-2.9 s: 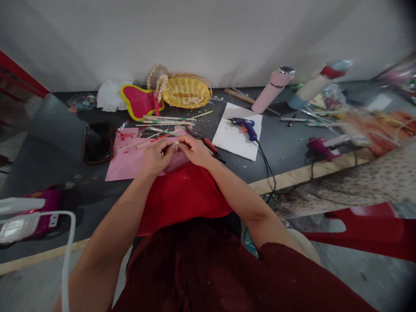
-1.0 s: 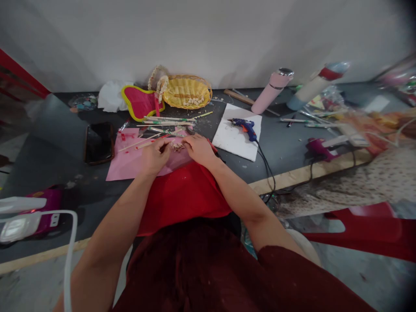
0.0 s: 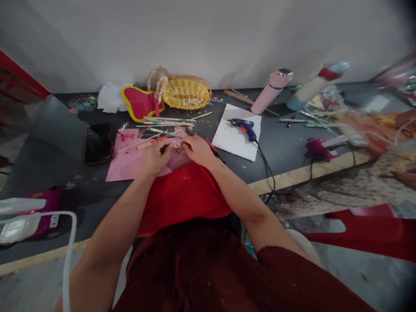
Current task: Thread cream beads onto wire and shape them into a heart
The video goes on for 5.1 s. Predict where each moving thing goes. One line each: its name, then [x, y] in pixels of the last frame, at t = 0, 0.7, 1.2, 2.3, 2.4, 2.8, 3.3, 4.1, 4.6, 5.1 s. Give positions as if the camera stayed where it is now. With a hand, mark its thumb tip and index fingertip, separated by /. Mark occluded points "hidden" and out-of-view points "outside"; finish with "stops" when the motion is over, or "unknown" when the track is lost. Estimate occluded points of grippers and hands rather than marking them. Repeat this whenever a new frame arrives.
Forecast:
right hand: [184, 145]/[180, 145] [187, 135]/[187, 141] [189, 134]/[196, 143] [191, 130]/[190, 141] [191, 130]/[190, 142] [189, 133]/[189, 142] [187, 134]/[187, 143] [186, 135]/[186, 144] [186, 135]/[186, 143] [183, 138]/[188, 147]

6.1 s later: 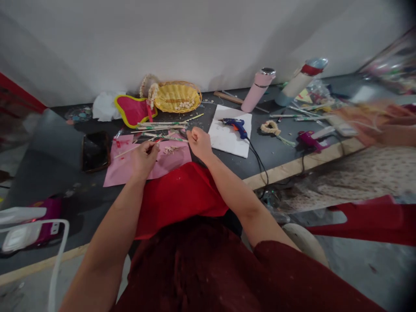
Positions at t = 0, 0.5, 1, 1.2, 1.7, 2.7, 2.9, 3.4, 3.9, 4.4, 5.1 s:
cream beaded heart with tassel: [270, 127] [270, 127] [270, 127] [270, 127] [270, 127] [270, 127] [270, 127] [270, 127] [270, 127] [268, 125] [247, 106]
right hand: [186, 132]/[195, 140] [187, 129]/[197, 138] [188, 133]/[187, 133] [183, 137]/[181, 137] [181, 140]/[177, 140] [178, 139]/[186, 143] [175, 139]/[189, 146] [178, 140]/[188, 148] [177, 137]/[181, 141] [263, 130]/[267, 125] [253, 111]/[251, 109]

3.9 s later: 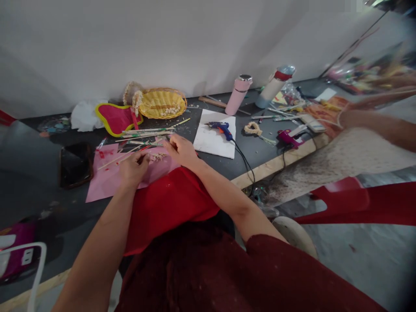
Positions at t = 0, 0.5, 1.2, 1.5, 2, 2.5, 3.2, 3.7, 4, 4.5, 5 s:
cream beaded heart with tassel: [253, 128] [251, 127] [230, 111] [163, 139] [156, 151] [155, 149] [157, 148] [151, 148] [146, 151] [155, 148] [148, 142]
thin wire with threaded cream beads: [149, 153] [152, 153] [143, 149] [123, 147] [128, 149] [127, 149] [133, 147] [135, 149] [129, 146] [131, 146] [126, 148]
left hand: [149, 156]/[150, 156] [152, 157]/[153, 156] [144, 151]/[145, 153] [131, 143]/[138, 144] [142, 149]/[144, 148] [140, 147]/[142, 145] [142, 145]/[144, 145] [143, 148]/[145, 150] [137, 147]/[140, 150] [140, 146]/[143, 151] [141, 146]/[140, 148]
right hand: [165, 144]/[169, 148] [247, 132]/[250, 127] [235, 115]/[234, 114] [181, 134]/[177, 134] [172, 142]/[165, 146] [161, 163]/[159, 154] [160, 162]/[159, 151] [161, 160]/[162, 148] [167, 149]/[165, 145] [165, 152]/[167, 148] [161, 158]/[161, 150]

